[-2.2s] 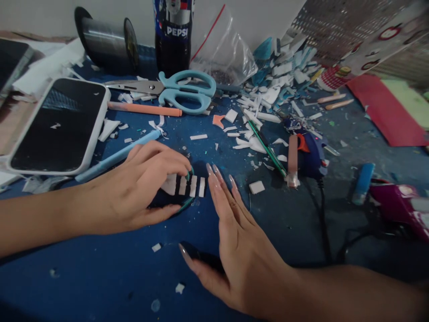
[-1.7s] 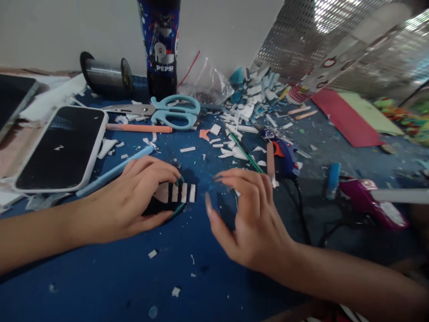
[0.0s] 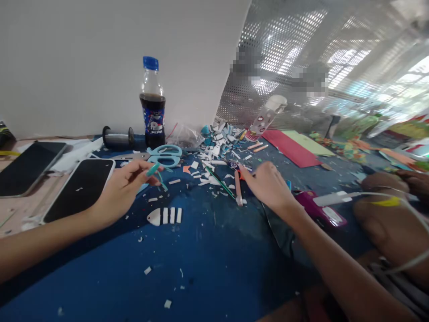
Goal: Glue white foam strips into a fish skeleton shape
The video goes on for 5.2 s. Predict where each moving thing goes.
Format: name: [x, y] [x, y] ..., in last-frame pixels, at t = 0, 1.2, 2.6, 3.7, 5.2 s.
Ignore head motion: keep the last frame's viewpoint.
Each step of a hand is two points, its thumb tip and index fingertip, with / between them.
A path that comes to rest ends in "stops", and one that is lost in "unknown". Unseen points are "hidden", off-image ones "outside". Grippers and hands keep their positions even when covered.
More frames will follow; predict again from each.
small white foam square: [153, 169] [149, 177] [157, 186] stops
blue hot glue gun: [247, 171] [247, 147] [213, 180] [212, 182] [211, 185]
left hand: [154, 166]/[156, 171] [155, 182]/[153, 171] [159, 192]/[158, 172] [160, 193]/[157, 176] [157, 191]/[156, 177]
right hand: [237, 165]/[247, 169] [226, 156]/[240, 154] [201, 189]/[211, 191] [206, 192]/[205, 185] [211, 195]/[211, 194]

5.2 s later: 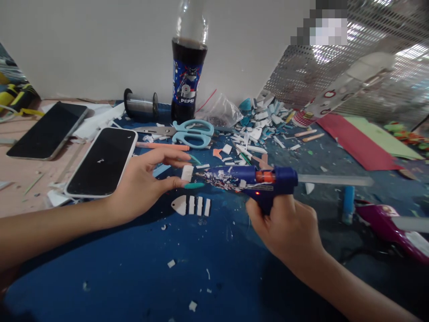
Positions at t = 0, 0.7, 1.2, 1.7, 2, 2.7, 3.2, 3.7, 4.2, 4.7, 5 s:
small white foam square: [187, 173] [188, 173] [191, 178] [189, 180] [191, 183] [222, 199] [221, 200] [225, 200] [224, 200] [221, 199] [219, 199]
blue hot glue gun: [258, 182] [295, 162] [298, 177] stops
left hand: [188, 179]/[188, 162] [186, 177]/[189, 150] [190, 186]/[195, 151] [187, 187]/[193, 150] [189, 190]/[195, 148] [202, 265]/[203, 229] [202, 270]/[206, 225] [199, 251]/[205, 220] [193, 222]/[202, 218] [195, 218]/[196, 204] [196, 217]/[196, 204]
right hand: [257, 195]/[255, 193] [290, 168]/[318, 171] [258, 156]/[261, 182] [194, 162]/[195, 183] [192, 167]/[194, 182] [224, 190]/[233, 203] [223, 191]/[229, 203] [237, 206]/[240, 192] [231, 212]/[232, 196] [228, 212]/[228, 194] [227, 213]/[224, 193]

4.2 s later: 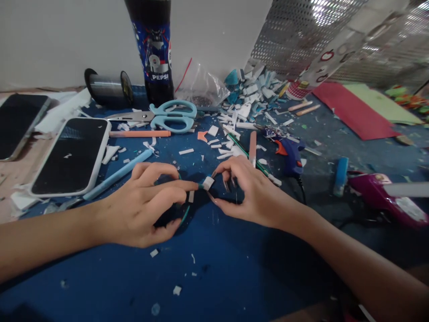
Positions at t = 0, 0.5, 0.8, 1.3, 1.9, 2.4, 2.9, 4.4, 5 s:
small white foam square: [208, 183] [206, 183] [203, 184] [199, 185] stops
white foam fish skeleton: [181, 194] [175, 194] [175, 194] [174, 193] [174, 192] [174, 191] [174, 190] [176, 188] [176, 186]
left hand: [175, 209]/[182, 204] [178, 205]/[175, 191] [178, 204]/[175, 190] [174, 205]/[170, 189] [175, 203]/[168, 187] [177, 200]/[174, 182] [177, 195]/[179, 175] [178, 200]/[172, 172] [175, 195]/[170, 173]
right hand: [216, 195]/[216, 178] [213, 195]/[213, 177] [213, 196]/[209, 177] [213, 196]/[204, 175] [217, 181]/[218, 191] [213, 184]/[212, 177] [213, 184]/[211, 175] [217, 189]/[219, 164] [201, 197]/[199, 171]

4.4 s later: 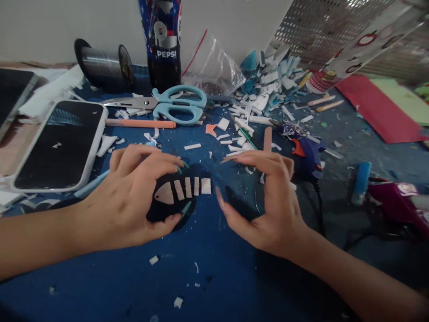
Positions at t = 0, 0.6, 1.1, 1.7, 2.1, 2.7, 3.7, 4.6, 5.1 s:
left hand: [182, 202]/[176, 171] [178, 198]/[173, 171] [179, 200]/[175, 171] [176, 199]/[176, 173] [170, 203]/[168, 167] [167, 201]/[172, 164] [168, 197]/[169, 165] unknown
right hand: [227, 194]/[233, 165] [207, 200]/[207, 171] [207, 201]/[210, 169] [208, 200]/[208, 169] [212, 202]/[215, 165] [217, 200]/[217, 165] [218, 200]/[218, 165] [241, 209]/[238, 206] [234, 225]/[232, 222]

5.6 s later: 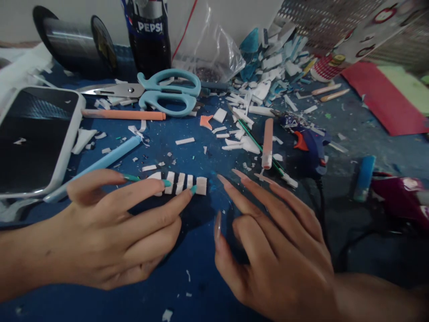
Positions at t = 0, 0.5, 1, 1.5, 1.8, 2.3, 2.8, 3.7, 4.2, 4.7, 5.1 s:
left hand: [156, 243]/[171, 229] [156, 246]/[169, 228] [153, 244]/[169, 226] [158, 242]/[172, 227] [154, 246]/[170, 226] [152, 215]/[158, 202] [160, 202]/[163, 168] [163, 195]/[165, 173] [160, 194]/[164, 172] [162, 198]/[162, 172] [160, 195]/[163, 171]
right hand: [218, 226]/[227, 233] [192, 260]/[209, 243] [182, 263]/[206, 228] [182, 263]/[203, 224] [183, 266]/[204, 224] [193, 246]/[213, 233] [210, 205]/[231, 199] [204, 200]/[230, 191] stops

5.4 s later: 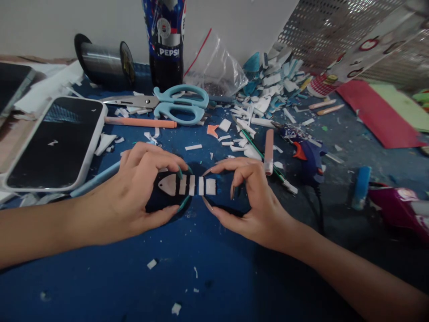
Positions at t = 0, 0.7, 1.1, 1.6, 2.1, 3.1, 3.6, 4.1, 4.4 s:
left hand: [170, 194]/[177, 174] [171, 196]/[172, 169] [169, 199]/[171, 170] [168, 199]/[172, 171] [170, 204]/[173, 169] [162, 190]/[167, 169] stops
right hand: [213, 202]/[238, 195] [203, 201]/[226, 194] [203, 200]/[225, 192] [204, 200]/[225, 192] [213, 201]/[236, 190] [220, 200]/[239, 187] stops

